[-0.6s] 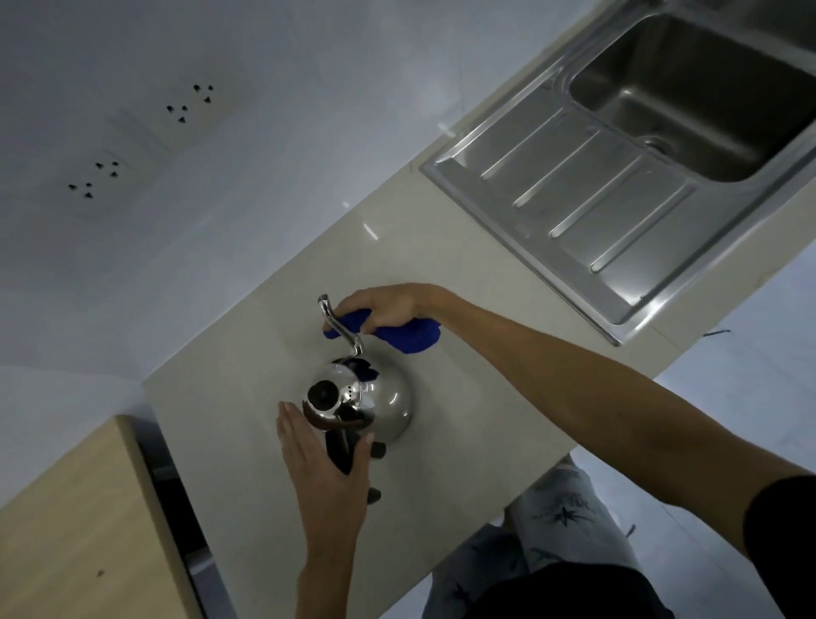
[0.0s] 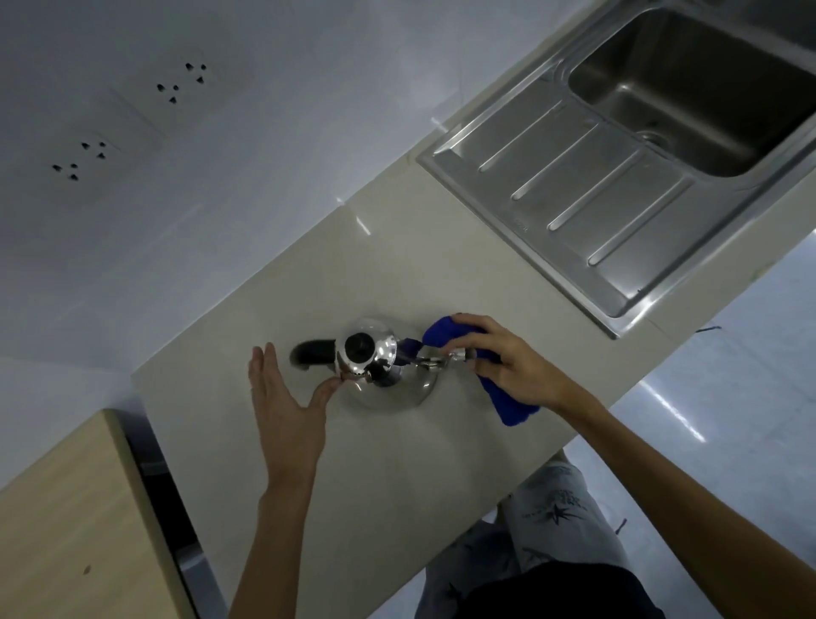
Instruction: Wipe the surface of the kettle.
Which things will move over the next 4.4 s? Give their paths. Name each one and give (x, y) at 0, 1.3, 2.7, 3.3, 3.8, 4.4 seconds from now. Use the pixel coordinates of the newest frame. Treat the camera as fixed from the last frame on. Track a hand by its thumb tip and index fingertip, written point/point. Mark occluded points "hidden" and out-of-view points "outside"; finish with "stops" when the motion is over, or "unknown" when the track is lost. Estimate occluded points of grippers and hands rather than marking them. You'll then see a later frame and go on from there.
blue cloth: (488, 376) (410, 333) (417, 329) (418, 342) (421, 354) (409, 354)
left hand: (336, 376)/(267, 346) (359, 276)/(322, 301) (347, 284)/(317, 278) (347, 281)/(329, 283) (342, 283)/(336, 294) (342, 282)/(338, 288)
right hand: (478, 363)/(445, 349) (389, 303)/(372, 308) (379, 297)/(371, 313) (412, 322)/(400, 313) (413, 351)/(414, 320) (373, 307)/(362, 305)

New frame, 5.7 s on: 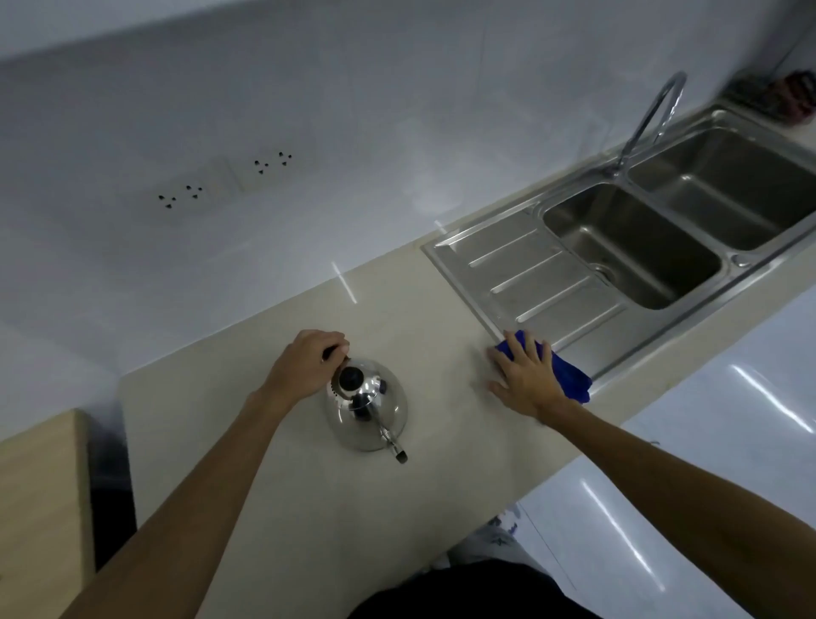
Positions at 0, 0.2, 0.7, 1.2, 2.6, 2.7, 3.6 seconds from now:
stainless steel gooseneck kettle: (365, 405) (365, 404) (354, 409) (349, 442) (236, 391) (237, 390) (226, 395)
blue cloth: (555, 370) (519, 365) (519, 365) (519, 365) (519, 365) (519, 365) hidden
left hand: (342, 342)/(339, 356) (340, 339)/(337, 356) (318, 352)/(326, 366) (307, 447)/(302, 463) (175, 410)/(172, 409) (175, 409)/(172, 408) (178, 408)/(178, 405)
right hand: (487, 384)/(487, 350) (427, 447)/(418, 407) (390, 439)/(392, 436) (385, 389)/(384, 389) (267, 347)/(273, 349) (267, 347)/(275, 348) (287, 361)/(298, 340)

